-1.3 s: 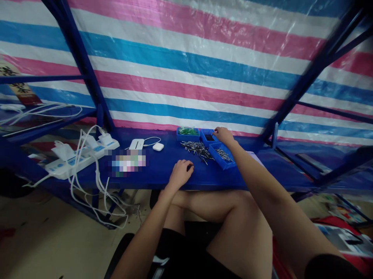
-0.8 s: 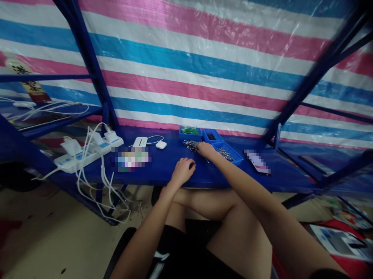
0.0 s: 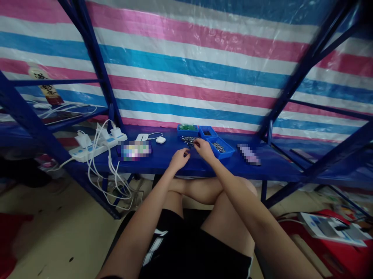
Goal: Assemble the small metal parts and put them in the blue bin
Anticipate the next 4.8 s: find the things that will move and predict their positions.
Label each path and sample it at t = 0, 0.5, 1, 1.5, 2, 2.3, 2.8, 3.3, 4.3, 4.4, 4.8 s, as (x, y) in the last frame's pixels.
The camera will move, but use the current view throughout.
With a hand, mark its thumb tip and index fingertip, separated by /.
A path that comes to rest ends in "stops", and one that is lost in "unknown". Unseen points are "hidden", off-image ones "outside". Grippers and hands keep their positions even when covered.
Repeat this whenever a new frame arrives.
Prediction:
small metal pin: (193, 143) (191, 152) stops
right hand: (195, 145)/(193, 144) (192, 152)/(191, 153) stops

